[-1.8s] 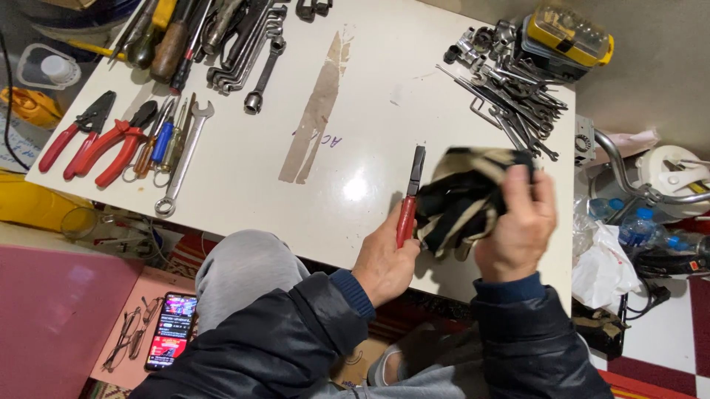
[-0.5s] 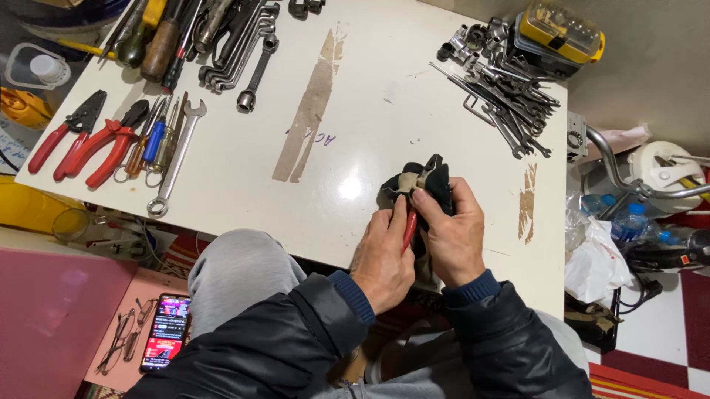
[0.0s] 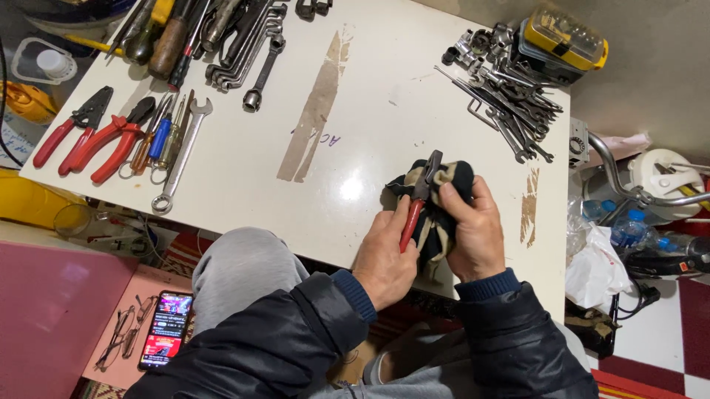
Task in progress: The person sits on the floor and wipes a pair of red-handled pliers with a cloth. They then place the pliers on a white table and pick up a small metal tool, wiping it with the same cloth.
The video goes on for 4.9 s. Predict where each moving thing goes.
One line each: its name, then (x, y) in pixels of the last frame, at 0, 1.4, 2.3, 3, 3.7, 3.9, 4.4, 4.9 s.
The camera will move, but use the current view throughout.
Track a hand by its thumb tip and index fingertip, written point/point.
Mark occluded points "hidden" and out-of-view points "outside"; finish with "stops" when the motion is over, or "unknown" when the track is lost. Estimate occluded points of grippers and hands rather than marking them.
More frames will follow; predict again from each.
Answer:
black and beige striped cloth: (437, 205) (448, 218) (443, 224) (439, 237) (446, 242) (448, 243) (435, 242) (443, 235)
left hand: (412, 242)/(402, 196) (425, 257)/(427, 225) (416, 257)/(408, 217) (408, 252)/(402, 209) (422, 251)/(432, 242) (419, 250)/(429, 243) (412, 225)/(413, 230) (419, 227)/(418, 233)
right hand: (441, 182)/(447, 182) (445, 186)/(450, 180) (434, 192)/(449, 184) (446, 202)/(450, 188) (444, 194)/(443, 190) (437, 203)/(437, 199) (415, 213)/(425, 208) (424, 199)/(434, 197)

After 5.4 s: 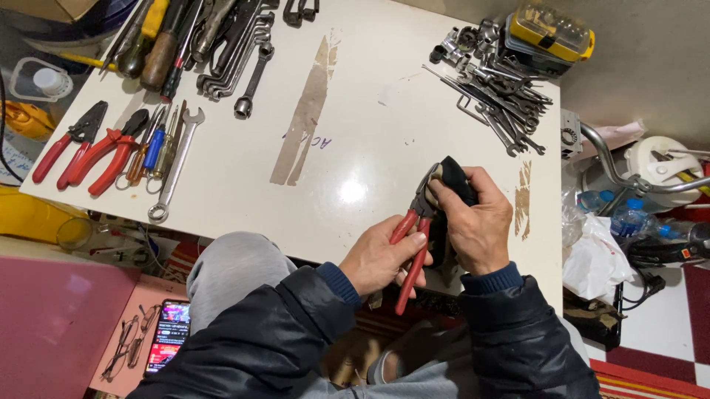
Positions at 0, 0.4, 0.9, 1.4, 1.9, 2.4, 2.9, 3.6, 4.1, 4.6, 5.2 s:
red-handled combination pliers: (416, 225) (415, 223) (405, 211) (414, 215) (419, 219) (451, 215) (434, 193) (424, 155) (405, 152) (420, 176) (451, 185)
black and beige striped cloth: (447, 211) (445, 209) (433, 238) (435, 250) (429, 280) (449, 320) (449, 307) (438, 241) (441, 238) (471, 209) (465, 210)
left hand: (420, 232)/(419, 236) (417, 231)/(416, 235) (412, 216)/(409, 215) (414, 233)/(413, 226) (407, 210)/(403, 234) (429, 203)/(420, 218) (414, 172)/(426, 180) (415, 150)/(420, 149) (393, 140)/(397, 146) (402, 164)/(416, 170) (433, 173)/(440, 196)
right hand: (428, 183)/(437, 177) (430, 189)/(435, 182) (435, 184)/(428, 191) (417, 224)/(420, 207) (437, 223)/(427, 215) (472, 224)/(456, 243) (434, 226)/(436, 237) (421, 182)/(427, 197) (426, 232)/(447, 198) (481, 218)/(474, 213) (466, 192)/(463, 178)

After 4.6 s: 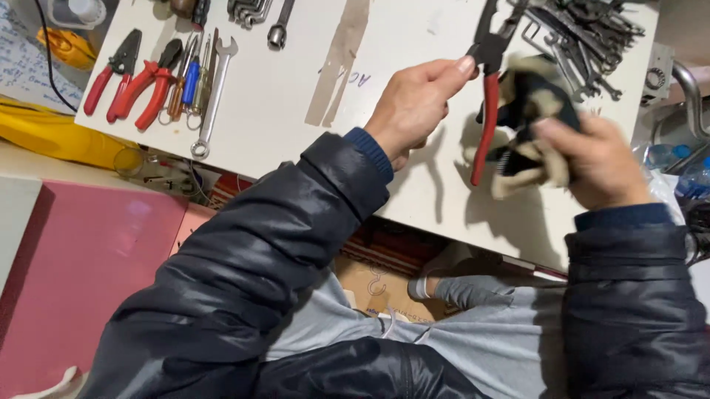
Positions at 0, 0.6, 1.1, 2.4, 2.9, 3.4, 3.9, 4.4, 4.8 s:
red-handled combination pliers: (479, 80) (516, 88) (517, 65) (478, 29) (504, 64) (464, 20) (497, 70) (478, 33) (495, 8)
black and beige striped cloth: (532, 124) (529, 119) (538, 107) (487, 128) (539, 78) (487, 132) (515, 114) (523, 93) (513, 137)
left hand: (461, 64)/(475, 74) (497, 73)/(501, 105) (500, 52)/(486, 91) (458, 12)/(459, 52) (484, 56)/(477, 88) (440, 5)/(441, 44) (482, 50)/(473, 87) (455, 28)/(454, 56) outside/(474, 33)
right hand: (545, 133)/(536, 129) (533, 96)/(531, 80) (517, 115)/(531, 70) (484, 101)/(488, 110) (510, 65)/(514, 63) (491, 97)/(482, 116) (526, 62)/(514, 74) (490, 95)/(512, 86) (549, 104)/(530, 82)

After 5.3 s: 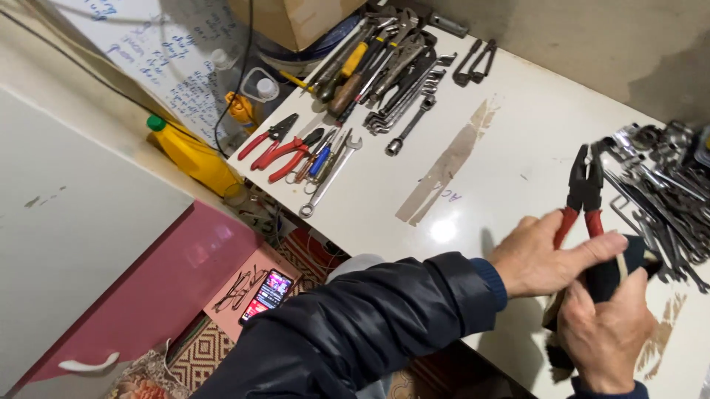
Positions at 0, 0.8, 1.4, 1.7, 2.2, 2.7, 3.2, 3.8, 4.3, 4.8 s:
red-handled combination pliers: (580, 225) (519, 220) (567, 245) (571, 241) (568, 249) (575, 240) (580, 259) (576, 256) (584, 262) (576, 249)
black and beige striped cloth: (596, 286) (578, 294) (586, 292) (588, 300) (600, 286) (588, 289) (591, 293) (583, 310) (589, 306) (578, 307)
left hand: (612, 240)/(573, 245) (534, 229)/(532, 223) (575, 251)/(573, 260) (591, 236)/(576, 260) (587, 245)/(568, 267) (585, 235)/(575, 261) (593, 260)/(577, 282) (594, 253)/(579, 255) (595, 260)/(579, 256) (587, 235)/(585, 257)
right hand: (578, 278)/(599, 278) (582, 286)/(584, 263) (587, 299)/(590, 263) (611, 282)/(597, 271) (591, 281)/(593, 263) (572, 292)/(589, 261) (611, 288)/(615, 253) (639, 284)/(586, 271) (606, 281)/(608, 268) (586, 284)/(599, 279)

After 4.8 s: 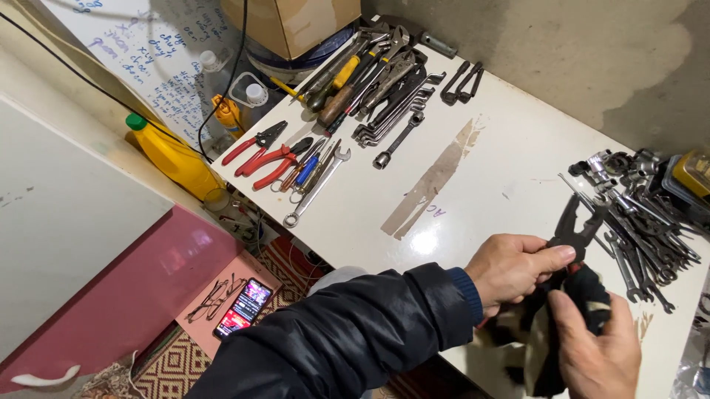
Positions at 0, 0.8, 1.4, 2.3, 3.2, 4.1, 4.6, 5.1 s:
red-handled combination pliers: (556, 266) (549, 250) (529, 238) (515, 223) (516, 234) (521, 242) (515, 240) (527, 241)
black and beige striped cloth: (555, 321) (559, 308) (543, 305) (522, 321) (552, 317) (541, 279) (538, 282) (549, 274)
left hand: (566, 253)/(564, 273) (556, 240)/(556, 259) (537, 222)/(535, 239) (514, 200)/(517, 213) (534, 226)/(545, 232) (520, 217)/(554, 239) (506, 214)/(538, 237) (521, 219)/(552, 246)
right hand: (563, 299)/(574, 295) (556, 293)/(573, 292) (541, 295)/(546, 284) (555, 299)/(525, 286) (563, 303)/(572, 296) (514, 286)/(526, 266) (516, 288)/(522, 272) (532, 284)/(541, 257)

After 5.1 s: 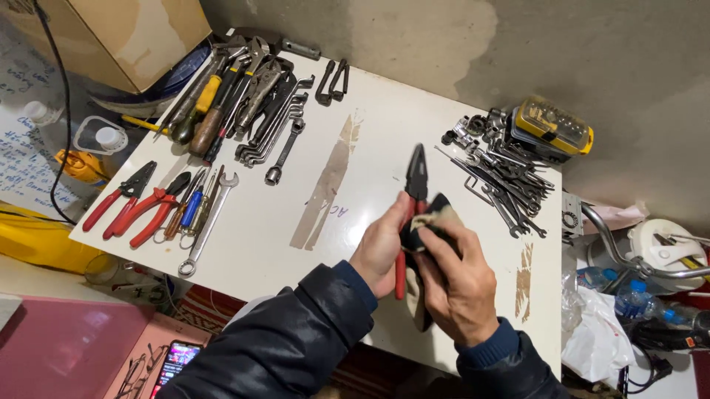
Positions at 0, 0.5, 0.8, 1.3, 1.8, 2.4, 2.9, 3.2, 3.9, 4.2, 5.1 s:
red-handled combination pliers: (409, 215) (427, 260) (421, 257) (425, 254) (429, 253) (423, 260) (440, 264) (448, 256) (435, 251) (431, 248) (427, 240)
black and beige striped cloth: (428, 242) (450, 241) (442, 243) (456, 242) (455, 241) (443, 233) (455, 226) (479, 229) (466, 236) (454, 233) (456, 232)
left hand: (398, 197)/(430, 213) (428, 230)/(444, 284) (421, 218)/(433, 262) (434, 269)/(429, 272) (426, 269)/(422, 272) (448, 267)/(443, 270) (467, 285)/(455, 282) (460, 296)/(443, 245) (440, 280)/(451, 274) (439, 270)/(447, 262) (424, 273)/(440, 249)
right hand: (419, 255)/(417, 228) (456, 213)/(461, 194) (442, 229)/(446, 213) (458, 211)/(463, 199) (454, 215)/(455, 209) (446, 232)/(447, 222) (465, 229)/(472, 208) (486, 209)/(501, 201) (462, 219)/(471, 204) (436, 237)/(449, 219) (442, 238)/(448, 221)

